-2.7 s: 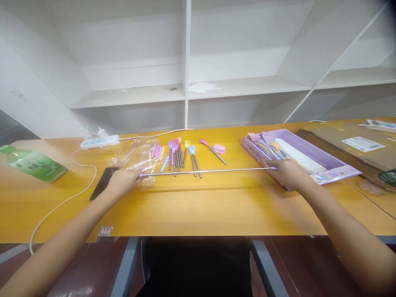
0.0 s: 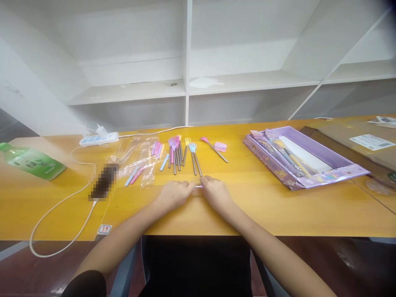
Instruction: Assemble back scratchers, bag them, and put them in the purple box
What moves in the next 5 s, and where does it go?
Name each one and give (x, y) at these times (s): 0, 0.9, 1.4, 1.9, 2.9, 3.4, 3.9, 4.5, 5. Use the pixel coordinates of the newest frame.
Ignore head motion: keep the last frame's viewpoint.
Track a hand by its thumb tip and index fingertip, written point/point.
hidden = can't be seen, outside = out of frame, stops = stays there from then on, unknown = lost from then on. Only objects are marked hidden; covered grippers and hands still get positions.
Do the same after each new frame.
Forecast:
purple telescopic back scratcher: (197, 186) (209, 177) (210, 188) (211, 176) (196, 188) (197, 187) (194, 182) (204, 198) (206, 199)
left hand: (190, 190)/(188, 189) (146, 181)/(148, 180) (134, 189)/(129, 192) (137, 179)/(141, 172) (194, 192)/(188, 190) (194, 191)/(188, 191) (193, 199)/(197, 193) (147, 168)/(151, 163) (159, 158)/(159, 148)
right hand: (206, 184)/(203, 186) (260, 176)/(263, 179) unknown

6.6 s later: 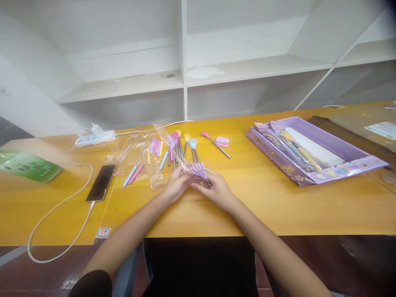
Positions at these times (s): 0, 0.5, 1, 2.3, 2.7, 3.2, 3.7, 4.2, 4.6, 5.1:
purple telescopic back scratcher: (203, 176) (202, 182) hidden (198, 186) (201, 185) (203, 185) (201, 190) (209, 191) (204, 187) (196, 182)
clear plastic bag: (181, 155) (185, 172) (181, 171) (185, 177) (188, 179) (191, 179) (189, 177) (186, 178) (189, 176) (184, 171)
left hand: (194, 172)/(194, 166) (184, 164)/(188, 163) (192, 173)/(187, 161) (188, 168)/(201, 168) (200, 180)/(205, 176) (204, 184)/(209, 182) (197, 177)/(205, 179) (197, 177)/(199, 174) (208, 191)/(212, 189) (207, 191)/(212, 187)

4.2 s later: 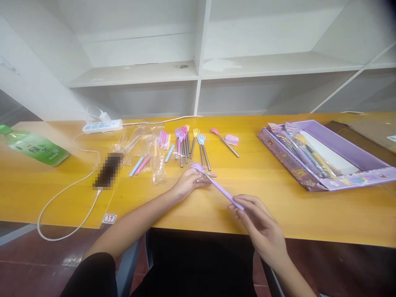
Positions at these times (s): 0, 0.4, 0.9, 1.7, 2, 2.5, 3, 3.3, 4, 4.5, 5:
purple telescopic back scratcher: (218, 186) (212, 182) (205, 177) (205, 181) (197, 180) (194, 179) (195, 184) (207, 172) (201, 167) (208, 171) (210, 168)
clear plastic bag: (194, 172) (198, 170) (193, 165) (194, 176) (190, 177) (188, 176) (190, 181) (206, 175) (201, 166) (205, 161) (209, 163)
left hand: (206, 172)/(207, 169) (217, 187)/(219, 185) (216, 186)/(220, 183) (220, 192)/(226, 195) (223, 200)/(230, 210) (226, 207)/(232, 225) (221, 201)/(227, 217) (209, 176)/(213, 181) (207, 174)/(200, 159) (213, 182)/(216, 184) (219, 194)/(220, 184)
right hand: (239, 211)/(232, 201) (233, 209)/(229, 206) (229, 201)/(221, 197) (234, 202)/(231, 199) (224, 196)/(221, 197) (218, 192)/(218, 193) (218, 195)/(215, 192) (222, 192)/(221, 188) (213, 195)/(210, 194) (217, 187)/(216, 190) (226, 180)/(229, 179)

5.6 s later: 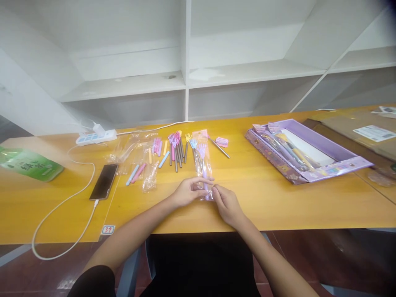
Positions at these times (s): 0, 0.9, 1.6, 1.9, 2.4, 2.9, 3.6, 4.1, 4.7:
purple telescopic back scratcher: (204, 169) (206, 181) (197, 194) (199, 205) (200, 209) (201, 206) (199, 208) (199, 211) (203, 212)
clear plastic bag: (203, 165) (203, 173) (196, 189) (198, 202) (199, 205) (200, 204) (199, 206) (199, 208) (202, 209)
left hand: (211, 193)/(213, 185) (207, 197)/(210, 181) (200, 179)/(199, 165) (191, 168)/(191, 163) (193, 172)/(193, 165) (191, 171)/(195, 168) (190, 169)/(191, 170) (186, 168)/(186, 172) (188, 173)/(189, 173)
right hand: (213, 188)/(217, 200) (210, 193)/(216, 204) (199, 159)/(198, 153) (195, 169)/(195, 158) (193, 172)/(193, 159) (195, 170)/(195, 167) (194, 173)/(191, 164) (194, 175)/(191, 161) (196, 175)/(191, 160)

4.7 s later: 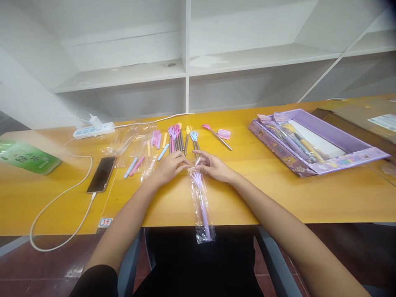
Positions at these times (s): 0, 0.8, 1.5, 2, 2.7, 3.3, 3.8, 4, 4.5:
purple telescopic back scratcher: (202, 205) (209, 211) (207, 210) (202, 200) (203, 204) stops
small pink label card: (224, 134) (224, 134) (224, 134) (222, 133) (233, 125) (196, 150) (196, 155) (195, 157) (194, 162)
left hand: (187, 165)/(189, 166) (182, 163)/(183, 161) (195, 167)/(198, 160) (193, 164)/(193, 153) (187, 160)/(193, 153) (177, 153)/(192, 153) stops
right hand: (195, 168)/(191, 152) (193, 169)/(190, 160) (208, 144)/(206, 148) (225, 134)/(225, 131) (235, 125)/(236, 127) (199, 149)/(202, 149) (198, 153)/(197, 151) (198, 154)/(196, 154) (198, 157)/(194, 157)

